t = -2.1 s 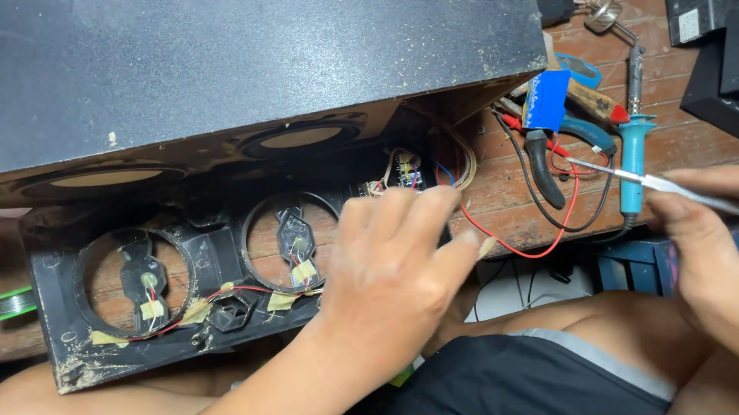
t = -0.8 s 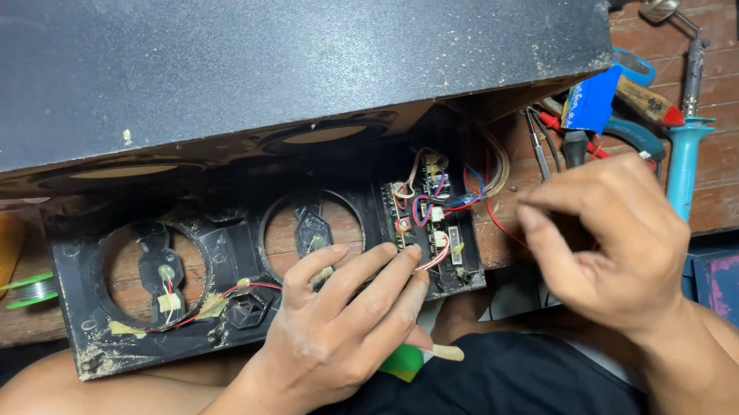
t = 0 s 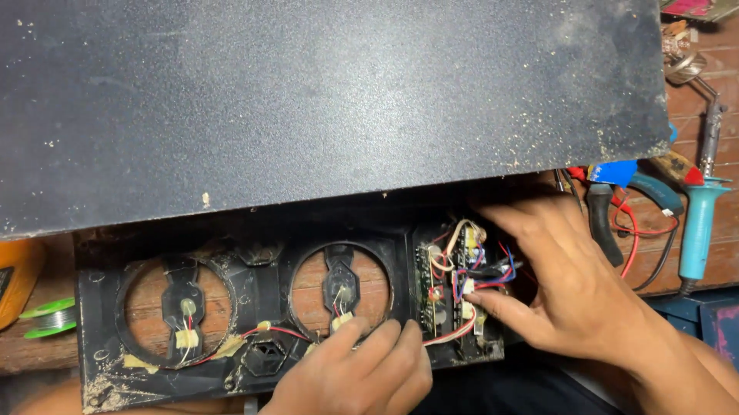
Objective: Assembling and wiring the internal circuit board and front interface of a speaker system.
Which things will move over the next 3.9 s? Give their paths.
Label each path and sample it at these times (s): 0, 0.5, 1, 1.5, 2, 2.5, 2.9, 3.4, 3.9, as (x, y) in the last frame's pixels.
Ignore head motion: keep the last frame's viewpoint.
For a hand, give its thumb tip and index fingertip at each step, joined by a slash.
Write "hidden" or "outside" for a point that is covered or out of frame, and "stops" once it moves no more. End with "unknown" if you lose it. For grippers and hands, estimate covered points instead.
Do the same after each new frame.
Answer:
green circuit board with wires: (468, 282) (458, 279) (461, 280) (447, 281) (447, 278) (440, 275) (443, 275) (442, 279) (443, 282)
left hand: (417, 355)/(419, 354) (412, 351)/(416, 336) (405, 353)/(412, 316) (405, 342)/(408, 338) (398, 334)/(407, 329) (395, 339)/(409, 331) (397, 336)/(405, 335) (401, 342)/(406, 341) (400, 339)/(410, 344)
right hand: (475, 296)/(486, 211) (468, 303)/(478, 219) (475, 305)/(482, 228) (466, 298)/(461, 224) (462, 287)/(460, 218) (452, 286)/(445, 213) (456, 278)/(448, 210) (455, 281)/(448, 214) (458, 286)/(446, 215)

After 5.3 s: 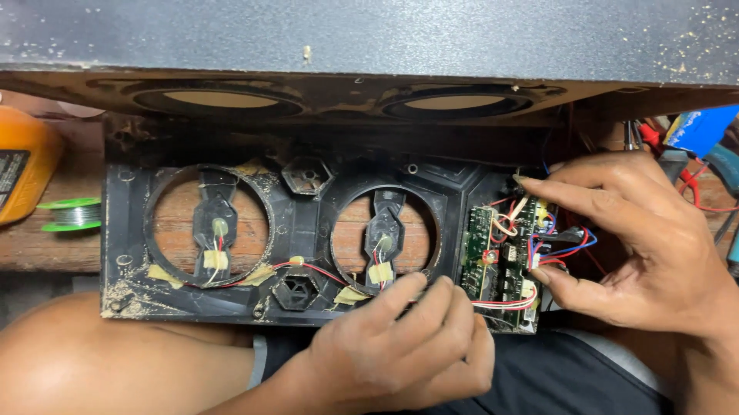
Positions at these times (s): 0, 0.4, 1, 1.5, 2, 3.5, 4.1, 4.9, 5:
left hand: (475, 338)/(477, 324) (473, 387)/(479, 379) (464, 349)/(452, 338) (464, 340)/(450, 342) (462, 348)/(455, 338) (491, 325)/(521, 313) (464, 303)/(516, 288) stops

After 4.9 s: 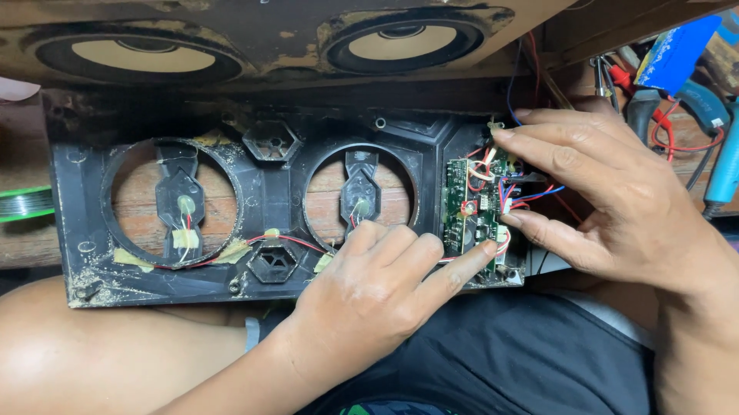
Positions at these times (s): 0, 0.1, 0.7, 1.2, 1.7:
right hand: (506, 213)/(504, 135) (508, 214)/(503, 137) (523, 226)/(535, 123) (528, 280)/(494, 258) (492, 274)/(472, 272)

